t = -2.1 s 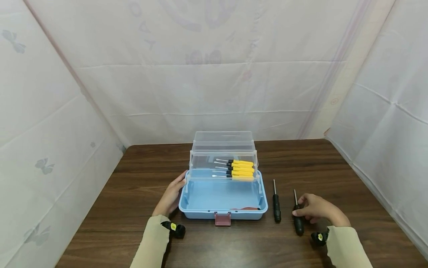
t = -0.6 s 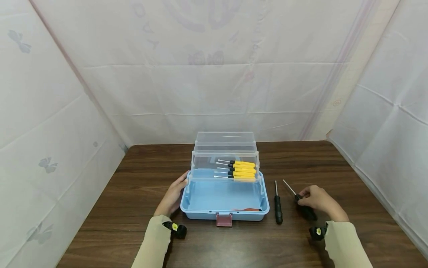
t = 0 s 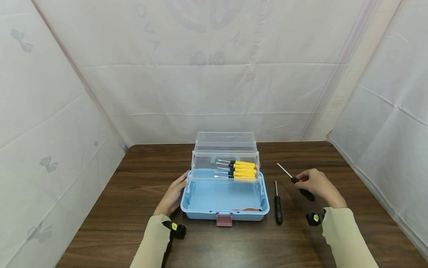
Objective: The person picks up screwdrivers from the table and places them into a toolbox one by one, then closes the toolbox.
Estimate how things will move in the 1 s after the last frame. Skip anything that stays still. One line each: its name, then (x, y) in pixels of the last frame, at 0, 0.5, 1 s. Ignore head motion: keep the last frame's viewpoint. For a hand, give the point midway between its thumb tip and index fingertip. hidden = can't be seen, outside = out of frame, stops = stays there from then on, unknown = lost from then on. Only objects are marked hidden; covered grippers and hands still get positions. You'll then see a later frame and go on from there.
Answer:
dark green-handled screwdriver: (296, 182) (287, 164) (276, 154)
right hand: (292, 184) (283, 166) (271, 156)

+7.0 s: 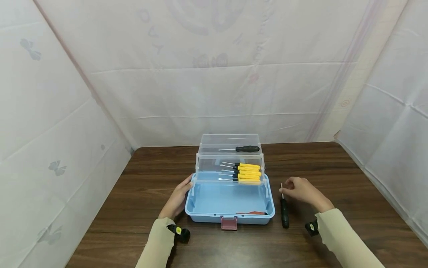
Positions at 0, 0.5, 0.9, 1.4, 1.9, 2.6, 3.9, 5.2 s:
dark green-handled screwdriver: (284, 205) (284, 205) (283, 206) (285, 204) (286, 203) (288, 202) (289, 194) (288, 174)
right hand: (279, 189) (280, 203) (280, 208) (281, 208) (283, 207) (285, 207) (286, 197) (283, 178)

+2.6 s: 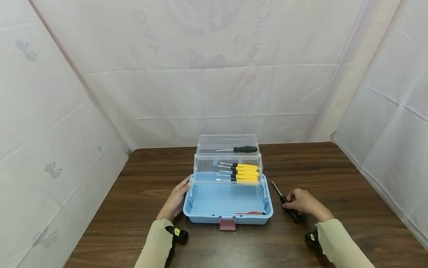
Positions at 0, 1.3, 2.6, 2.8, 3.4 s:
dark green-handled screwdriver: (286, 202) (287, 194) (285, 174) (283, 170) (276, 160)
right hand: (282, 207) (284, 197) (281, 178) (278, 173) (272, 163)

